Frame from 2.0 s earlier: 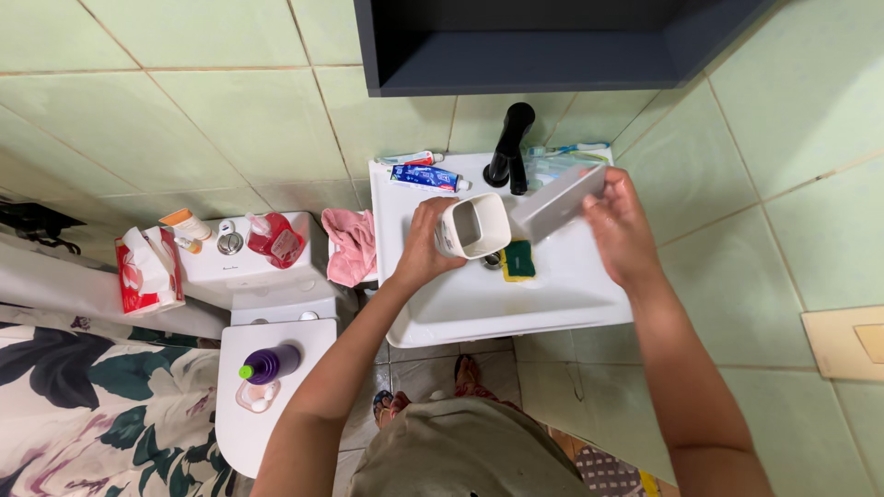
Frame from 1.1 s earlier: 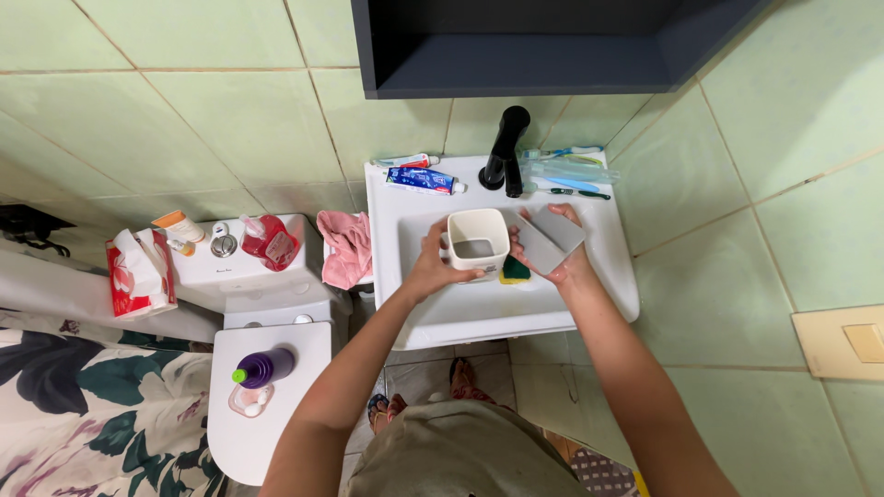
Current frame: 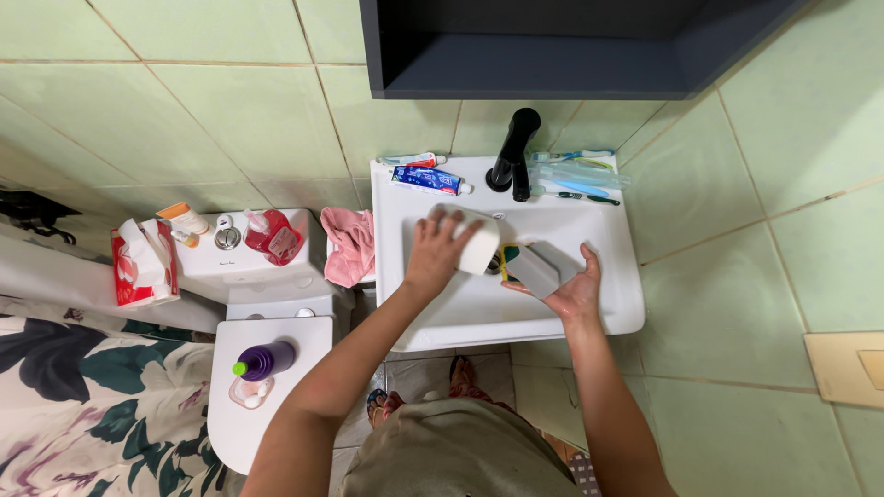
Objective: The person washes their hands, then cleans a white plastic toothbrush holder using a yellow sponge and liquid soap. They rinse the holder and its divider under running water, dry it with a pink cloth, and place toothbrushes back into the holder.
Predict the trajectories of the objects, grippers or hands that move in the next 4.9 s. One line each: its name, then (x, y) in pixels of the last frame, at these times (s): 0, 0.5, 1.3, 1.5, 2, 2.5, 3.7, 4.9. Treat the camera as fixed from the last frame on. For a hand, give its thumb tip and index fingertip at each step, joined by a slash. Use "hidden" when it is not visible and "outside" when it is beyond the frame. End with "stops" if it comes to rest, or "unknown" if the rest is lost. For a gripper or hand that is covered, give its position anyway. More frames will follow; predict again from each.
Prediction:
gray plastic divider: (536, 269) (533, 248) (499, 245) (495, 244) (494, 244) (520, 234) (495, 235) (571, 193)
left hand: (453, 253)/(481, 219) (483, 273)/(473, 216) (482, 275)/(474, 217) (488, 273)/(473, 215) (491, 272)/(476, 213) (483, 265)/(470, 205) (493, 266)/(479, 206) (466, 264)/(452, 209)
right hand: (583, 247)/(535, 240) (547, 236)/(546, 226) (515, 231)/(523, 216) (509, 227)/(519, 211) (508, 223)/(516, 214) (543, 225)/(546, 215) (508, 224)/(516, 212) (593, 206)/(588, 195)

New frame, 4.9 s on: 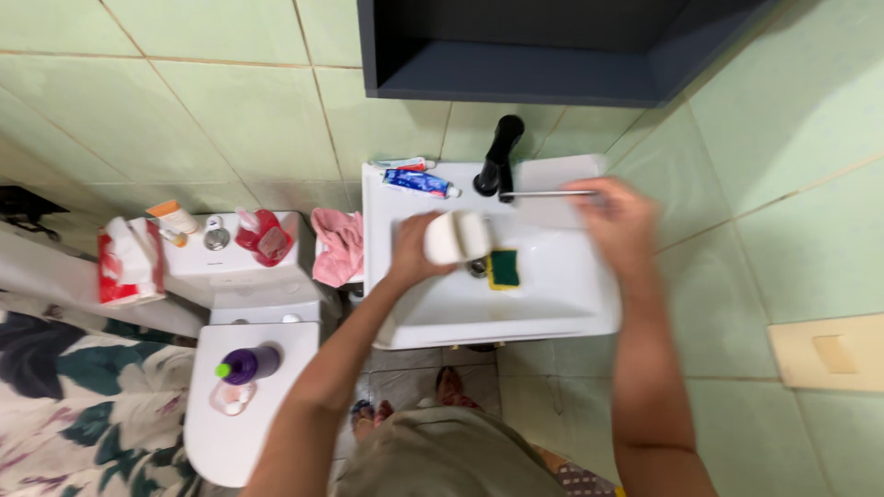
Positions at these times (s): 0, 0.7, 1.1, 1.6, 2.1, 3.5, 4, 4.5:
white plastic toothbrush holder: (457, 236) (471, 240) (467, 238) (466, 237) (465, 235) (479, 230) stops
gray plastic divider: (555, 193) (517, 237) (512, 237) (501, 238) (512, 227) (573, 195) (568, 186) (553, 194)
left hand: (457, 265)/(443, 212) (467, 270)/(463, 216) (472, 266)/(464, 212) (471, 267)/(462, 212) (471, 263)/(457, 209) (461, 214)/(461, 200) (463, 214)/(459, 201) (475, 233)/(459, 201)
right hand: (576, 205)/(571, 194) (545, 239)/(532, 227) (524, 228)/(525, 211) (511, 226)/(510, 209) (526, 213)/(527, 196) (598, 189)/(597, 160) (583, 189)/(599, 152) (568, 192)/(562, 165)

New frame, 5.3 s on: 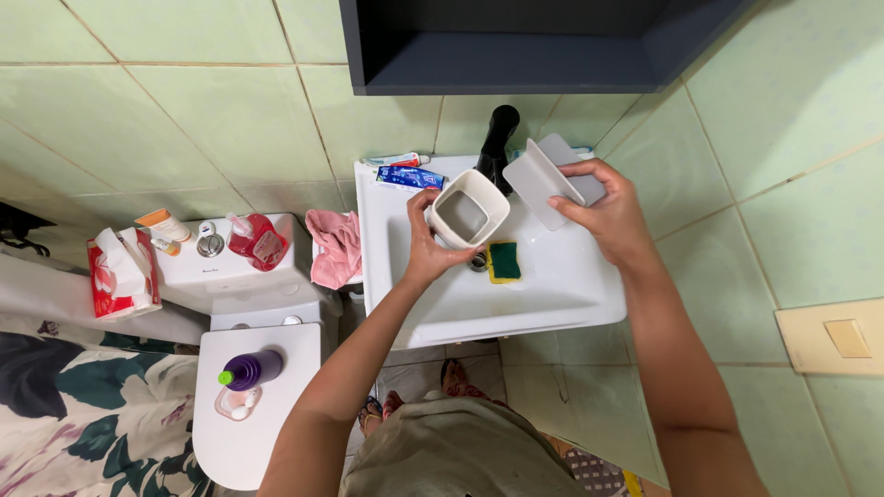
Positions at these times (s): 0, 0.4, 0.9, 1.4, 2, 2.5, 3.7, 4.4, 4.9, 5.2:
white plastic toothbrush holder: (468, 211) (467, 214) (465, 216) (479, 220) (474, 229) (471, 232) (470, 215) (475, 251) (480, 247) (479, 242)
gray plastic divider: (551, 179) (554, 173) (487, 188) (477, 166) (476, 180) (473, 192) (475, 218) (475, 252) (482, 247) (480, 242)
left hand: (482, 248)/(436, 193) (480, 249)/(433, 196) (491, 239)/(439, 188) (480, 231)/(449, 188) (465, 228)/(456, 189) (460, 224)/(454, 188) (465, 253)/(453, 186) (468, 244)/(461, 221) (478, 251)/(470, 212) (478, 279)/(463, 208)
right hand: (551, 203)/(563, 169) (561, 192)/(589, 135) (514, 202)/(494, 141) (483, 162)/(460, 103) (500, 170)/(448, 146) (492, 190)/(441, 152) (495, 205)/(502, 166) (478, 246)/(482, 221) (483, 253)/(488, 209) (483, 245)/(484, 210)

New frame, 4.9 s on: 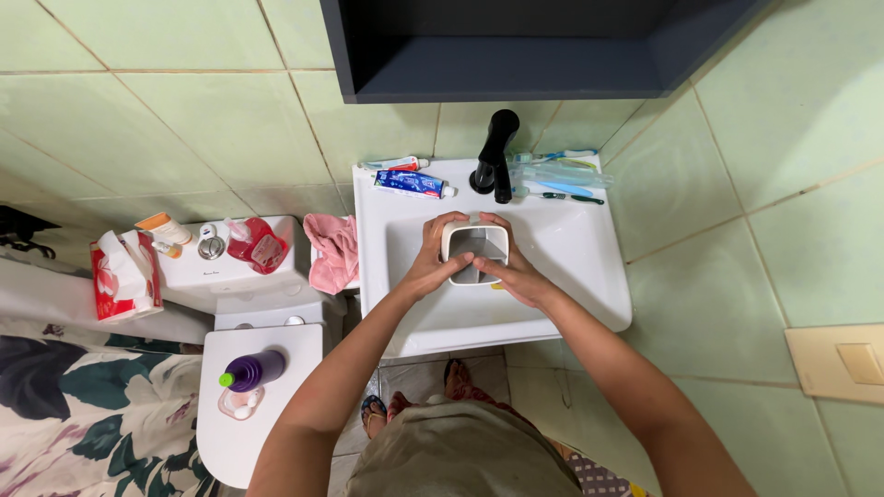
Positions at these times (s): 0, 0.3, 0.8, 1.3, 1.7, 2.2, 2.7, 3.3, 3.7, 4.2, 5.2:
white plastic toothbrush holder: (475, 254) (474, 249) (461, 248) (473, 262) (475, 257) (470, 248) (480, 255) (471, 239) (477, 238) (503, 238) (539, 225)
gray plastic divider: (477, 254) (476, 249) (462, 247) (487, 261) (482, 254) (470, 248) (481, 251) (470, 228) (478, 227) (505, 227) (541, 221)
bunch of toothbrushes: (561, 160) (561, 160) (561, 160) (561, 160) (561, 160) (561, 160) (561, 160) (561, 160) (550, 159) (561, 151) (664, 156)
left hand: (472, 259)/(465, 218) (473, 287)/(458, 214) (460, 263)/(445, 214) (442, 298)/(454, 229) (466, 299)/(464, 233) (473, 284)/(454, 224) (483, 289)/(473, 223) (478, 263)/(452, 209) (485, 264)/(459, 209) (508, 264)/(486, 208) (543, 257)/(519, 199)
right hand: (477, 261)/(484, 215) (477, 253)/(480, 216) (464, 256)/(463, 212) (496, 268)/(471, 231) (490, 244)/(467, 221) (467, 279)/(467, 232) (490, 281)/(486, 228) (556, 206)/(548, 147) (556, 188)/(554, 157) (554, 180)/(556, 154) (618, 158)/(621, 152)

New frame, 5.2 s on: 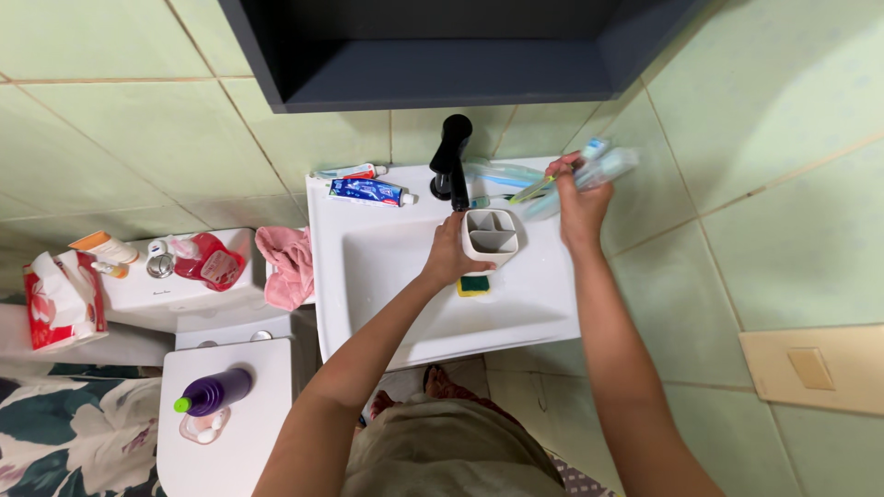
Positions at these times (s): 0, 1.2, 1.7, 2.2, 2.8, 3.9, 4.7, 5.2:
white plastic toothbrush holder: (489, 236) (489, 251) (482, 255) (482, 266) (467, 272) (465, 281) (478, 271) (479, 269)
gray plastic divider: (490, 232) (492, 250) (484, 254) (484, 257) (470, 261) (467, 270) (480, 268) (481, 268)
bunch of toothbrushes: (573, 177) (504, 213) (481, 234) (501, 246) (466, 235) (468, 237) stops
mint toothbrush in clear wrapper: (506, 174) (506, 174) (506, 174) (506, 174) (506, 174) (551, 210) (540, 227) (504, 233)
left hand: (494, 268)/(468, 210) (490, 285)/(472, 214) (488, 287)/(469, 216) (485, 295)/(472, 222) (470, 295)/(459, 230) (468, 304)/(460, 240) (480, 300)/(466, 234) (484, 299)/(466, 232)
right hand: (558, 167)/(560, 161) (480, 208)/(484, 199) (474, 246)/(504, 195) (560, 192)/(585, 169) (496, 214)/(495, 199) (545, 223)/(561, 196) (517, 233)/(544, 213) (494, 236)/(522, 222)

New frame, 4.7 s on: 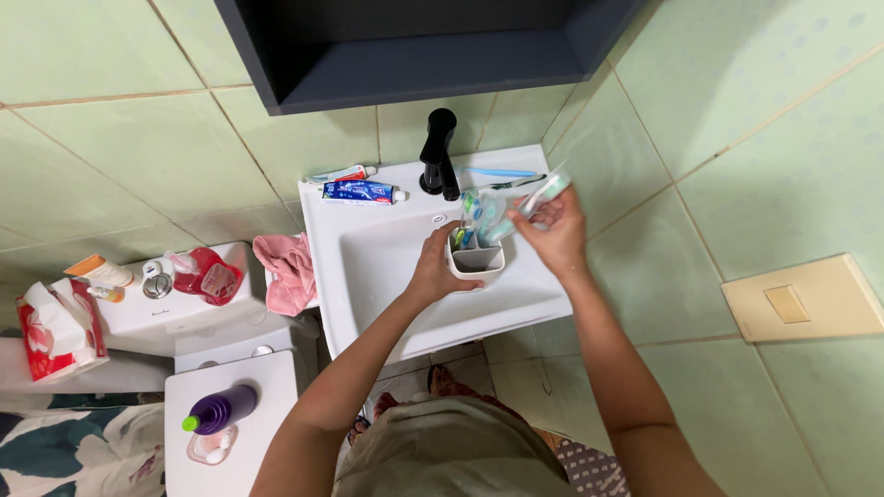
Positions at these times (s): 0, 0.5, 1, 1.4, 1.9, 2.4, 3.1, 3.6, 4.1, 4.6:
white plastic toothbrush holder: (475, 258) (476, 256) (467, 255) (441, 260) (434, 281) (468, 279) (445, 278) (380, 282) (330, 268) (346, 257)
gray plastic divider: (477, 255) (478, 254) (469, 255) (443, 258) (435, 268) (472, 265) (417, 269) (377, 271) (323, 255) (341, 245)
bunch of toothbrushes: (472, 218) (471, 217) (461, 218) (422, 227) (415, 233) (459, 228) (449, 226) (341, 236) (274, 234) (293, 217)
mint toothbrush in clear wrapper: (530, 204) (494, 215) (480, 218) (442, 224) (425, 230) (486, 227) (471, 223) (326, 238) (240, 238) (280, 215)
pair of blue and black toothbrushes: (503, 178) (503, 178) (503, 178) (477, 183) (484, 181) (548, 175) (420, 232) (279, 255) (164, 275) (220, 241)
blue toothpaste tube: (360, 192) (360, 192) (360, 192) (360, 192) (360, 192) (360, 192) (360, 192) (360, 192) (371, 192) (438, 212)
left hand: (480, 287)/(461, 223) (484, 285)/(460, 222) (475, 283)/(448, 224) (452, 285)/(421, 229) (443, 300)/(416, 241) (474, 297)/(454, 235) (463, 292)/(438, 231) (395, 298)/(341, 248) (348, 283)/(280, 236) (363, 273)/(294, 226)
right hand: (509, 215)/(534, 194) (488, 221)/(513, 205) (479, 225)/(496, 224) (502, 202)/(498, 194) (494, 189)/(488, 175) (537, 206)/(546, 186) (441, 238)/(460, 206) (356, 215)/(343, 190) (364, 228)/(348, 207) (413, 236)/(402, 213)

